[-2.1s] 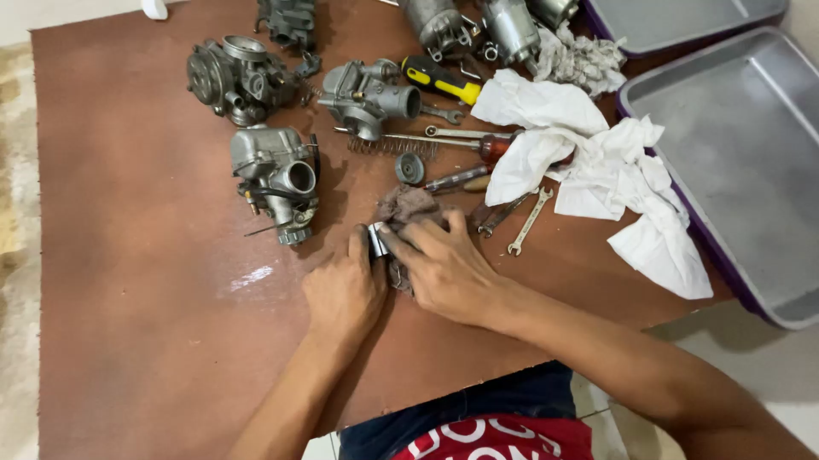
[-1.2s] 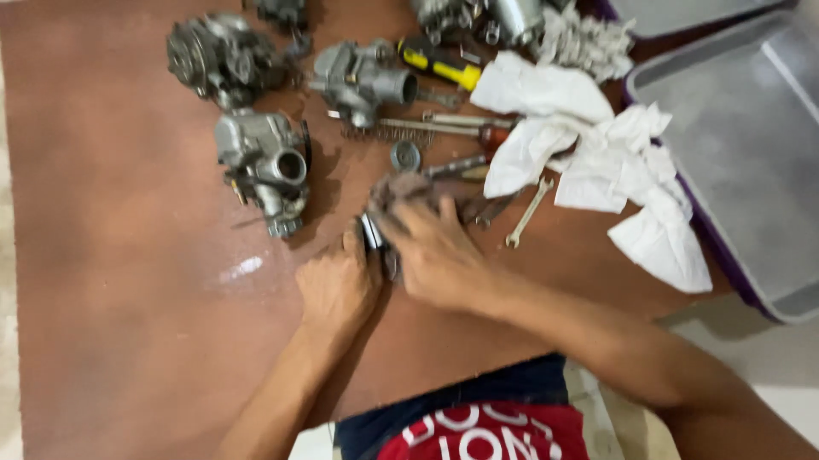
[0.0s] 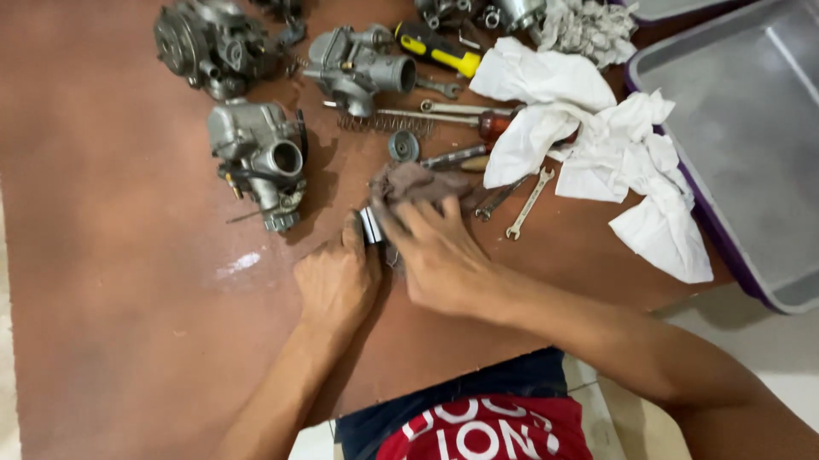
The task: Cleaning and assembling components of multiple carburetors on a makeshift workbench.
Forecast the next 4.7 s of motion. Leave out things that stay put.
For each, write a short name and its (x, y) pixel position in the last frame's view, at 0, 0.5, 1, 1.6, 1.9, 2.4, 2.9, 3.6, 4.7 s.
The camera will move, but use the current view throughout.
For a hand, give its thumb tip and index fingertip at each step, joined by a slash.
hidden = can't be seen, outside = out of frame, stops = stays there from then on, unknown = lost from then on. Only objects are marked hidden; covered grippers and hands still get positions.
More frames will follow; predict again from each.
chrome cylindrical throttle slide: (370, 225) (371, 224) (373, 227) (373, 224) (372, 226) (383, 228) (384, 231) (385, 235) (380, 242)
dirty brown rag: (415, 185) (416, 190) (416, 191) (417, 188) (415, 188) (412, 172) (410, 176) (405, 177) (395, 172)
left hand: (366, 249)/(348, 214) (366, 243)/(351, 211) (366, 247)/(351, 216) (366, 244)/(352, 213) (366, 249)/(349, 216) (386, 248)/(356, 220) (390, 248)/(361, 226) (389, 254)/(362, 234) (387, 255)/(362, 236)
right hand: (410, 255)/(378, 199) (410, 264)/(380, 214) (416, 256)/(382, 200) (409, 265)/(379, 211) (414, 255)/(380, 200) (404, 245)/(376, 185) (411, 254)/(380, 198) (424, 246)/(387, 201) (400, 241)/(368, 186)

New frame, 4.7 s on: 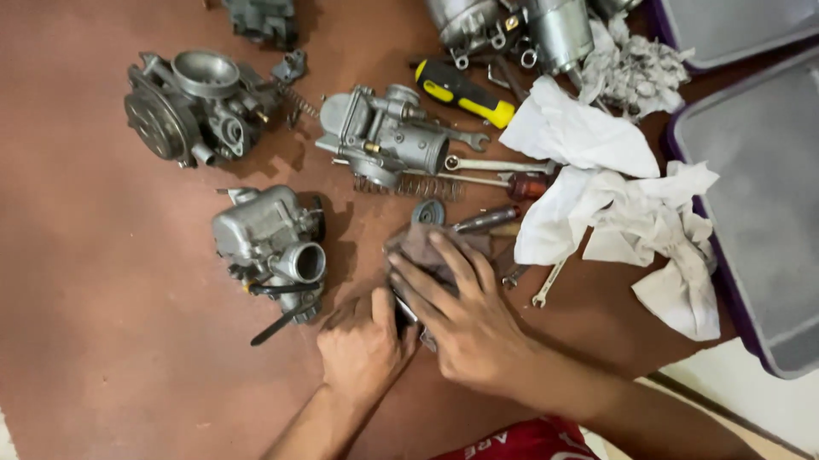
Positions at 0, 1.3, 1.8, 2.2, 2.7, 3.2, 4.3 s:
dirty brown rag: (426, 250) (436, 252) (436, 255) (441, 253) (445, 249) (446, 248) (438, 255)
right hand: (435, 328)/(399, 274) (439, 335)/(418, 296) (455, 335)/(419, 288) (449, 344)/(411, 298) (445, 333)/(415, 279) (453, 335)/(417, 280) (444, 339)/(411, 284)

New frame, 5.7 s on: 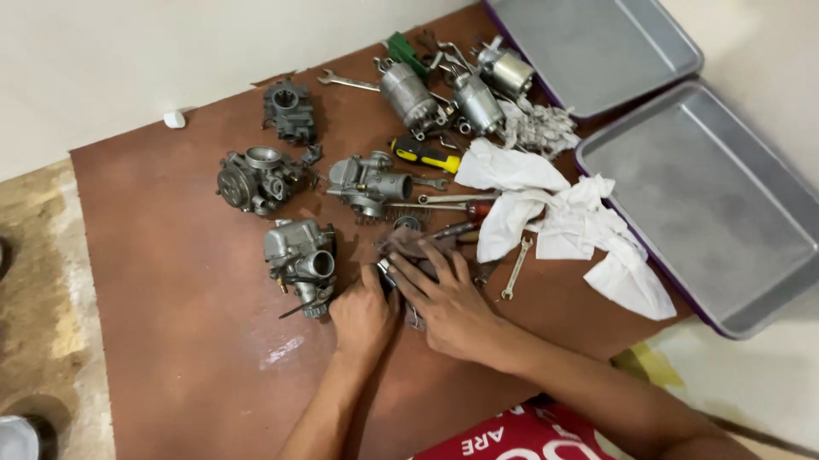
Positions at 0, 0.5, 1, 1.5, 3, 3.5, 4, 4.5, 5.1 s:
chrome cylindrical throttle slide: (386, 271) (386, 272) (384, 275) (373, 281) (376, 275) (380, 275) (375, 276) (390, 293) (395, 287)
left hand: (393, 285)/(371, 276) (391, 289)/(368, 267) (384, 287)/(381, 264) (377, 282)/(390, 276) (372, 285)/(382, 302) (375, 286)/(386, 306) (367, 287)/(385, 300) (387, 300)/(401, 309) (388, 294)/(403, 296)
right hand: (432, 316)/(394, 267) (423, 299)/(394, 254) (417, 312)/(397, 260) (376, 333)/(375, 270) (413, 312)/(388, 255) (411, 309)/(390, 255) (421, 276)/(416, 248) (407, 312)/(398, 271) (409, 306)/(402, 270)

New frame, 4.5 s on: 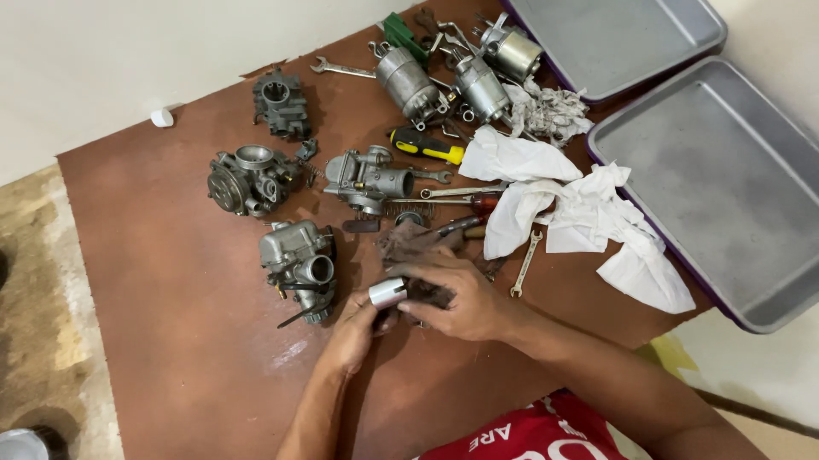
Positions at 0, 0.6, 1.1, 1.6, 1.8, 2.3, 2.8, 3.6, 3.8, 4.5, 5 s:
chrome cylindrical throttle slide: (388, 293) (392, 286) (396, 291) (399, 293) (399, 295) (401, 299) (401, 296) (406, 292) (407, 292) (406, 294) (408, 300)
left hand: (386, 298)/(401, 307) (387, 292)/(402, 293) (399, 306)/(406, 291) (406, 314)/(404, 293) (409, 319)/(406, 294) (413, 320)/(407, 285) (397, 306)/(391, 274) (401, 311)/(392, 277) (405, 311)/(393, 277) (415, 313)/(400, 280) (412, 315)/(396, 298)
right hand: (404, 312)/(393, 271) (405, 307)/(396, 270) (413, 304)/(399, 280) (419, 306)/(403, 278) (423, 305)/(405, 275) (418, 309)/(407, 276) (421, 297)/(406, 275) (416, 309)/(405, 273) (426, 296)/(412, 270) (420, 308)/(406, 277) (428, 313)/(406, 282)

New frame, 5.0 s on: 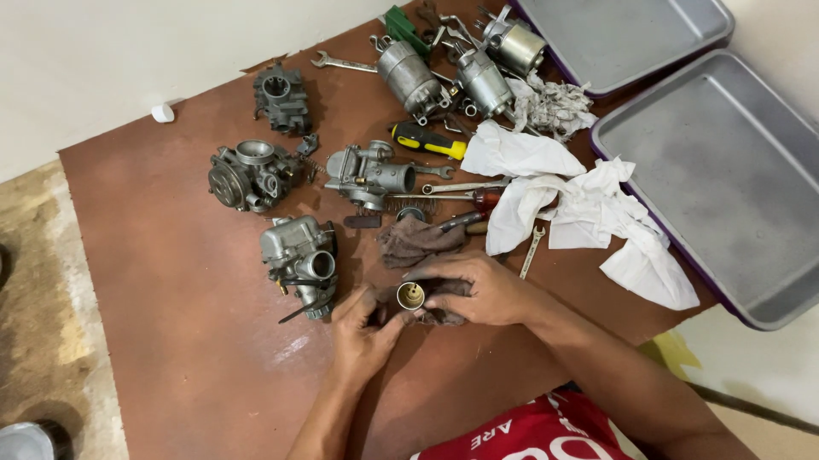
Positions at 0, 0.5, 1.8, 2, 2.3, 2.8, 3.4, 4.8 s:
chrome cylindrical throttle slide: (411, 295) (413, 291) (404, 285) (406, 284) (408, 280) (405, 284) (402, 288) (441, 224)
left hand: (414, 310)/(398, 293) (389, 290)/(386, 295) (394, 292)/(394, 278) (384, 291)/(393, 275) (386, 298)/(394, 276) (404, 302)/(393, 287) (378, 297)/(390, 282) (368, 259)/(372, 247)
right hand: (430, 308)/(408, 277) (425, 309)/(408, 279) (420, 312)/(411, 270) (419, 308)/(412, 270) (426, 292)/(412, 267) (424, 293)/(412, 272) (416, 308)/(408, 278) (455, 238)/(450, 212)

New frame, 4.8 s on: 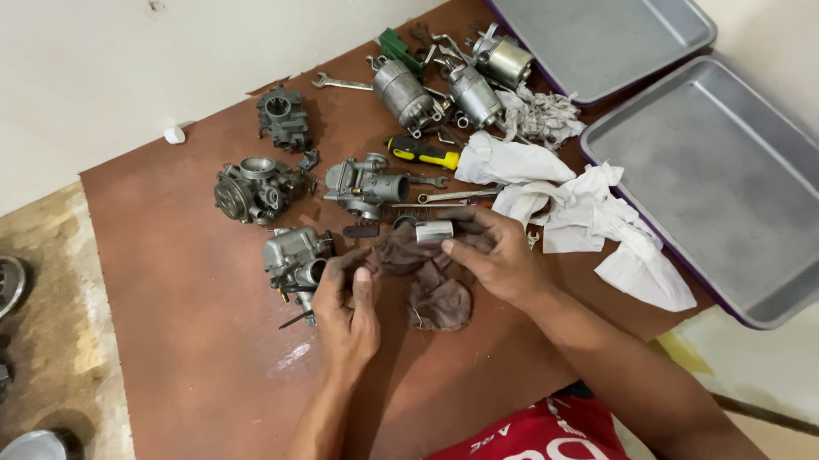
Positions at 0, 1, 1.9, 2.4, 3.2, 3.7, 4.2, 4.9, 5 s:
chrome cylindrical throttle slide: (434, 233) (435, 242) (435, 256) (432, 232) (428, 190) (425, 208) (422, 220) (423, 192) (419, 189)
left hand: (362, 267)/(367, 255) (399, 234)/(415, 222) (406, 258)/(422, 234) (353, 228)/(360, 212) (349, 216)/(332, 188) (410, 247)/(391, 181) (413, 241)/(411, 203) (399, 235)/(328, 165) (401, 238)/(330, 172)
right hand: (447, 245)/(442, 221) (464, 243)/(430, 230) (460, 246)/(428, 231) (453, 234)/(429, 217) (440, 191)/(433, 173) (440, 196)/(428, 201) (433, 208)/(424, 213) (426, 210)/(431, 181) (424, 209)/(428, 181)

